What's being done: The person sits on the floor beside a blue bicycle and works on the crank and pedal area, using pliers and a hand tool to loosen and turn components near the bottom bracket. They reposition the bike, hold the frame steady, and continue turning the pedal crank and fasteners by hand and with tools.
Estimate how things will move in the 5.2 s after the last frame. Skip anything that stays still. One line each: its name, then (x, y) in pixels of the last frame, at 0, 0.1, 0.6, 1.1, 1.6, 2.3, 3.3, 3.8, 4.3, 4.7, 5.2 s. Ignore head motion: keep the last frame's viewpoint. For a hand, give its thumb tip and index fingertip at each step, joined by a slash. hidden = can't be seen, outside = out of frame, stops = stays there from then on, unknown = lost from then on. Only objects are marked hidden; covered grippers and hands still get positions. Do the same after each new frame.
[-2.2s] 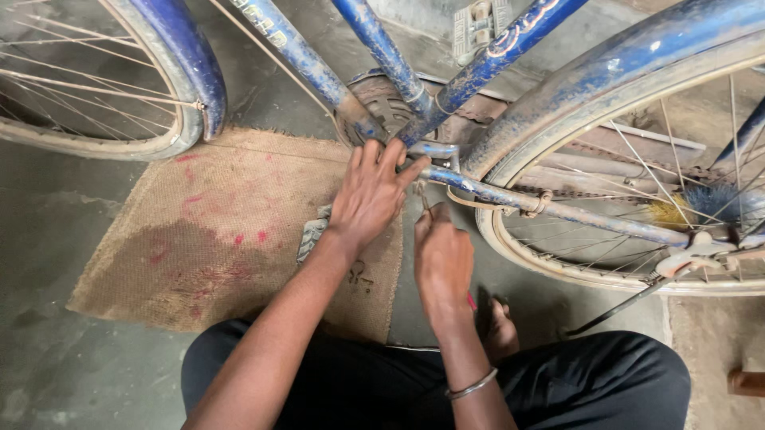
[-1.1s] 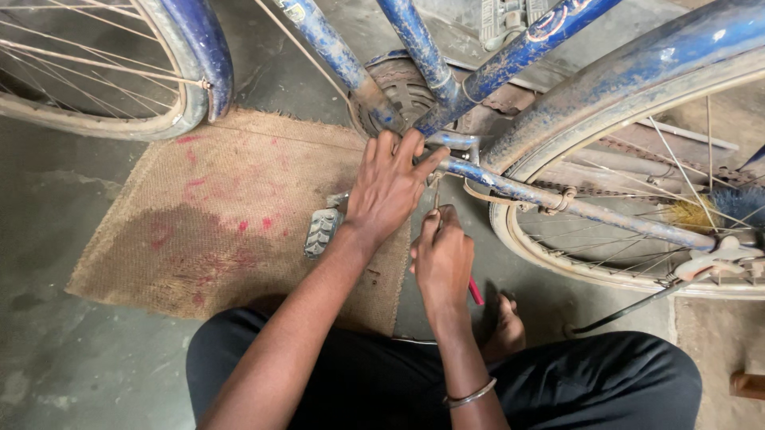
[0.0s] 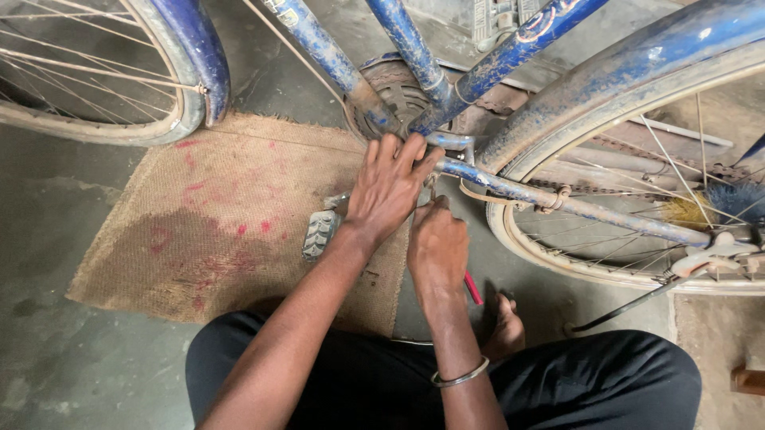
small yellow-handled screwdriver: (432, 199) (432, 199) (436, 191) (440, 206) (441, 199) (451, 207) (443, 208) (444, 208) (477, 208) (459, 209) (448, 219)
left hand: (416, 174)/(437, 149) (419, 178)/(436, 147) (409, 175)/(436, 145) (400, 173)/(428, 147) (400, 175)/(429, 146) (404, 174)/(428, 148) (399, 175)/(427, 149) (400, 170)/(426, 146) (400, 176)/(425, 148) (398, 179)/(424, 149) (404, 172)/(428, 147)
right hand: (426, 206)/(430, 212) (429, 206)/(428, 214) (446, 199)/(447, 202) (443, 212)/(426, 218) (439, 202)/(432, 202) (450, 212)/(438, 209) (436, 212)/(425, 206) (441, 211)/(433, 213) (470, 216)/(458, 215) (456, 220)/(450, 217) (447, 226)/(438, 220)

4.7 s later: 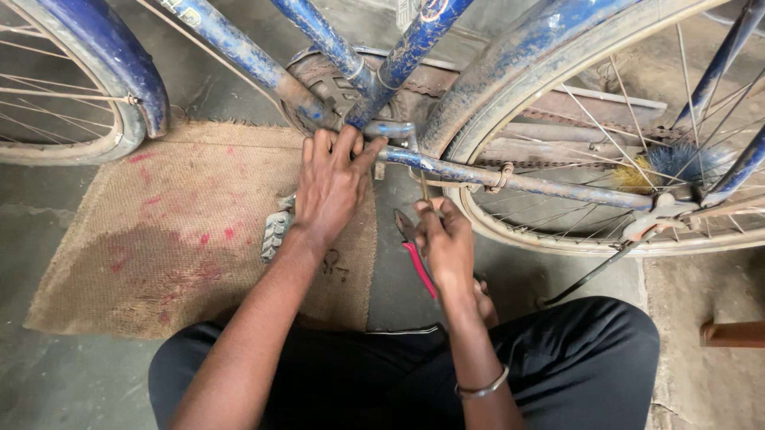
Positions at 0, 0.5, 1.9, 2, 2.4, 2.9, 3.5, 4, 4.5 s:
small yellow-handled screwdriver: (426, 197) (415, 208) (408, 216) (406, 217) (412, 208) (396, 214) (406, 232) (437, 218) (452, 223)
right hand: (423, 208)/(418, 205) (414, 215)/(406, 210) (401, 227)/(394, 230) (399, 230)/(392, 234) (408, 222)/(399, 224) (395, 230)/(389, 235) (403, 238)/(391, 235) (434, 231)/(425, 241) (460, 235)/(443, 240)

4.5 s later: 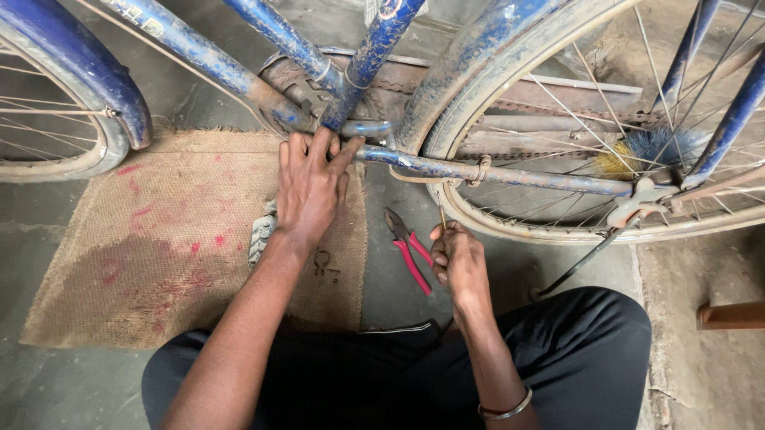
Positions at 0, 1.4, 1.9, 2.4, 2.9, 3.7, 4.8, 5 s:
small yellow-handled screwdriver: (442, 219) (454, 194) (438, 197) (417, 184) (428, 181) (434, 181) stops
left hand: (336, 174)/(359, 138) (353, 171)/(371, 139) (358, 171)/(372, 140) (356, 171)/(373, 137) stops
right hand: (451, 230)/(434, 236) (430, 189)/(430, 197) (442, 205)/(441, 213) (419, 193)/(419, 200) (428, 189)/(424, 204) (433, 189)/(429, 206) (426, 188)/(423, 198) (429, 190)/(423, 196)

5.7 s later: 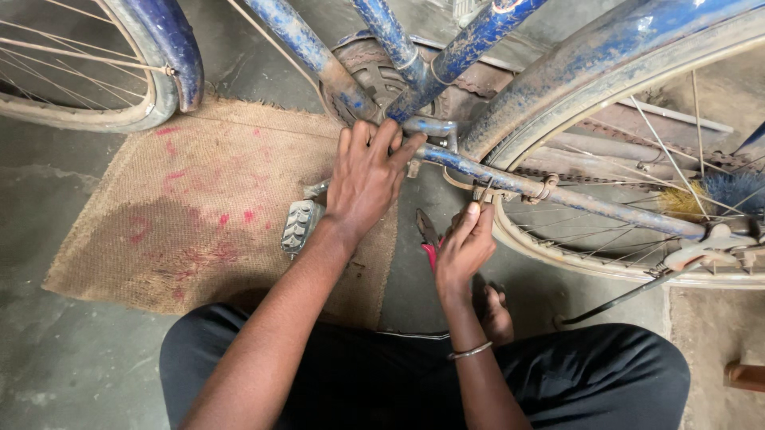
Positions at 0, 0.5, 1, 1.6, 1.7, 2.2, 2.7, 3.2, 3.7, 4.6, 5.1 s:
small yellow-handled screwdriver: (483, 198) (446, 194) (458, 183) (488, 196) (441, 197) (461, 216) (442, 170) (448, 169) (456, 162) (423, 223) (455, 217)
left hand: (399, 166)/(420, 137) (398, 164)/(419, 137) (400, 168)/(422, 136) (390, 162)/(411, 136) (387, 163)/(410, 132) (379, 213)/(377, 167) (360, 257)/(355, 219) (341, 285)/(342, 254) (334, 296)/(340, 271) (362, 281)/(360, 246) (310, 230)/(294, 233)
right hand: (475, 203)/(463, 221) (442, 198)/(429, 213) (453, 191)/(437, 213) (486, 206)/(465, 225) (441, 208)/(432, 233) (459, 241)/(456, 220) (446, 174)/(425, 193) (448, 178)/(438, 198) (460, 172)/(443, 194) (433, 245)/(437, 270) (455, 233)/(462, 263)

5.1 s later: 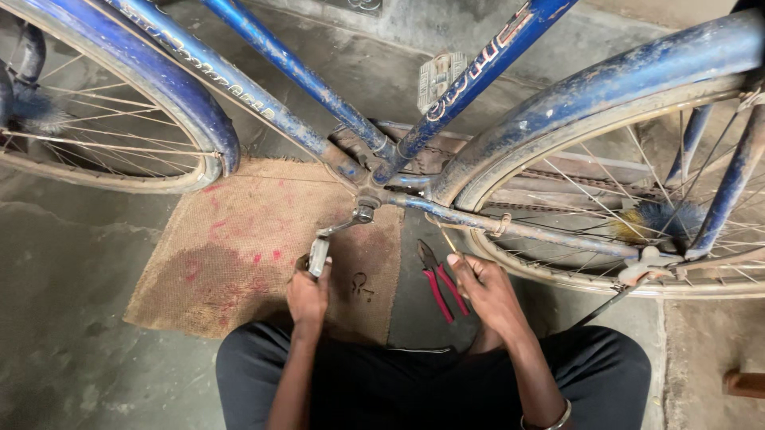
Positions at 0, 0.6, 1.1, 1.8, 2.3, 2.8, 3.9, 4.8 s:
small yellow-handled screwdriver: (452, 245) (461, 241) (466, 260) (507, 252) (444, 265) (420, 260) (455, 177) (459, 212)
grey pedal with crank arm: (318, 256) (253, 222) (296, 192) (462, 251) (426, 270) (370, 273) (364, 275) (364, 275)
left hand: (329, 261)/(316, 265) (261, 223)/(238, 223) (298, 183)/(274, 180) (479, 258)/(452, 262) (435, 274)/(419, 274) (367, 271)/(367, 267) (352, 144)/(343, 115) (349, 126)/(346, 126)
right hand: (452, 259)/(461, 285) (445, 237)/(461, 269) (448, 252)/(456, 285) (487, 248)/(491, 270) (428, 270)/(439, 276) (413, 267)/(420, 280) (463, 194)/(460, 171) (457, 212)/(449, 203)

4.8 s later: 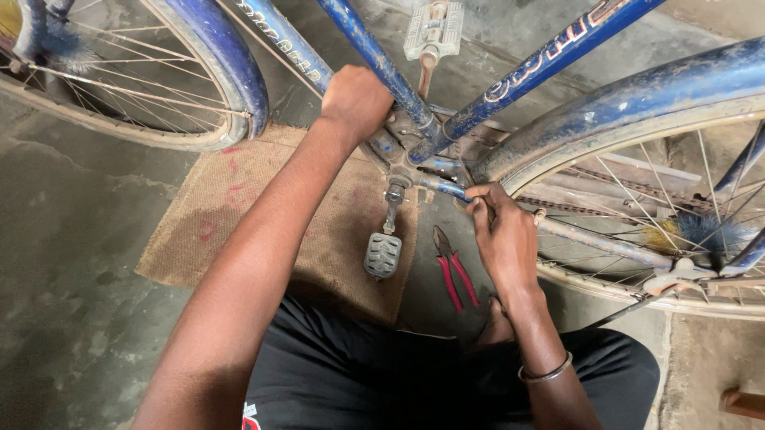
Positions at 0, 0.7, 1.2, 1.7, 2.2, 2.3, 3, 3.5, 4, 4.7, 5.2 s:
small yellow-handled screwdriver: (483, 203) (471, 228) (467, 229) (478, 235) (475, 236) (473, 234) (484, 235) (646, 235) (598, 231) hidden hidden
left hand: (378, 101)/(375, 100) (379, 101)/(378, 104) (372, 105)/(365, 107) (374, 112)/(380, 103) (366, 111)/(369, 104) (367, 113)/(374, 99) (368, 112)/(371, 91) (420, 164)/(419, 153) (514, 141)/(513, 91) (553, 41)/(526, 55) (507, 95)/(508, 75)
right hand: (481, 203)/(474, 192) (465, 230)/(460, 221) (463, 233)/(456, 224) (475, 237)/(467, 226) (475, 241)/(468, 231) (473, 242)/(466, 232) (484, 241)/(475, 232) (642, 234)/(645, 261) (590, 232)/(599, 237) (569, 246)/(579, 230) (550, 249)/(562, 229)

